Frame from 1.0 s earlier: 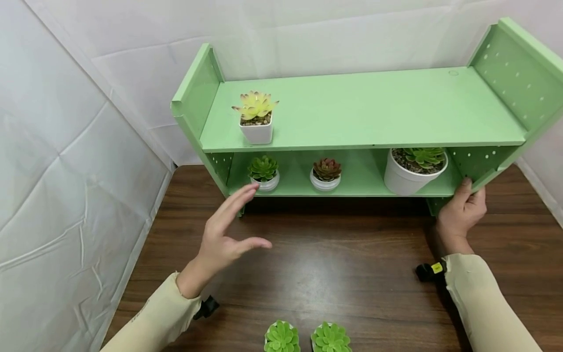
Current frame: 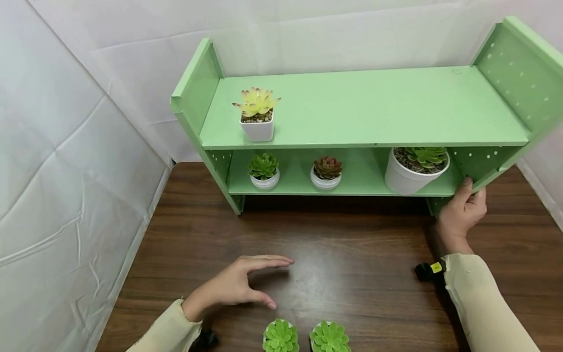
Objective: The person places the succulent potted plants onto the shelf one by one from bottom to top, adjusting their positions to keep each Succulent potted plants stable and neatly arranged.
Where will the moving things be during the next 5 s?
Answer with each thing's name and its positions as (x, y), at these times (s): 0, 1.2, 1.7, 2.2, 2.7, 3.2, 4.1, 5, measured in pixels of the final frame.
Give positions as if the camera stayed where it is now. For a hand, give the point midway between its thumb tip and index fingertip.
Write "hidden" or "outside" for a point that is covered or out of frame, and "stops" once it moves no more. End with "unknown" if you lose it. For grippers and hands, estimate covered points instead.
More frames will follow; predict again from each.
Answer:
bright green succulent in round white pot: (281, 337) (281, 337) (281, 337) (283, 334) (288, 302) (303, 259) (317, 217) (330, 155)
left hand: (285, 282) (287, 324) (287, 330) (287, 331) (293, 297) (306, 255) (318, 215) (330, 150)

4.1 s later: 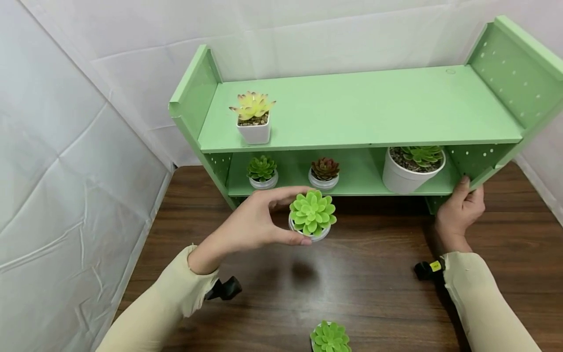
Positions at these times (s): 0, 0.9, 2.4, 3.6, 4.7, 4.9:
bright green succulent in round white pot: (312, 216) (322, 155) (331, 110) stops
left hand: (315, 215) (325, 151) (329, 108) (317, 147) (322, 287) (324, 303)

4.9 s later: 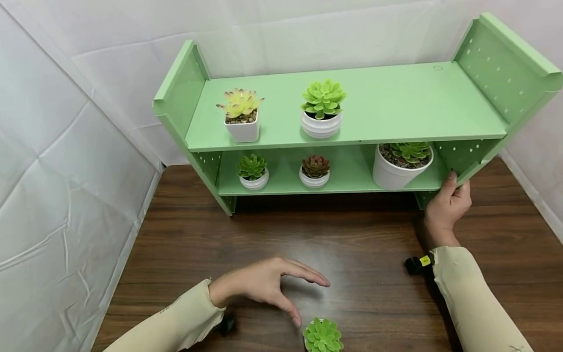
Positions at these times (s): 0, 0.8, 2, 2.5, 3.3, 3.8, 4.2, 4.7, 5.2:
bright green succulent in round white pot: (323, 336) (323, 336) (322, 337) (330, 328) (350, 264) (354, 221) (368, 202) (393, 175) (420, 141)
left hand: (315, 301) (325, 330) (326, 334) (333, 325) (352, 266) (357, 226) (369, 208) (394, 181) (415, 146)

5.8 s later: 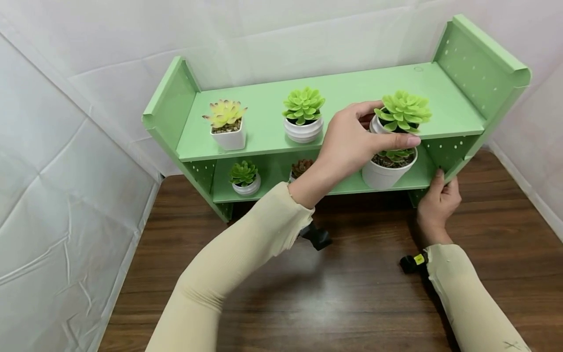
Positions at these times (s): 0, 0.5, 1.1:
bright green succulent in round white pot: (398, 118) (397, 108) (401, 105)
left hand: (398, 122) (399, 110) (392, 109)

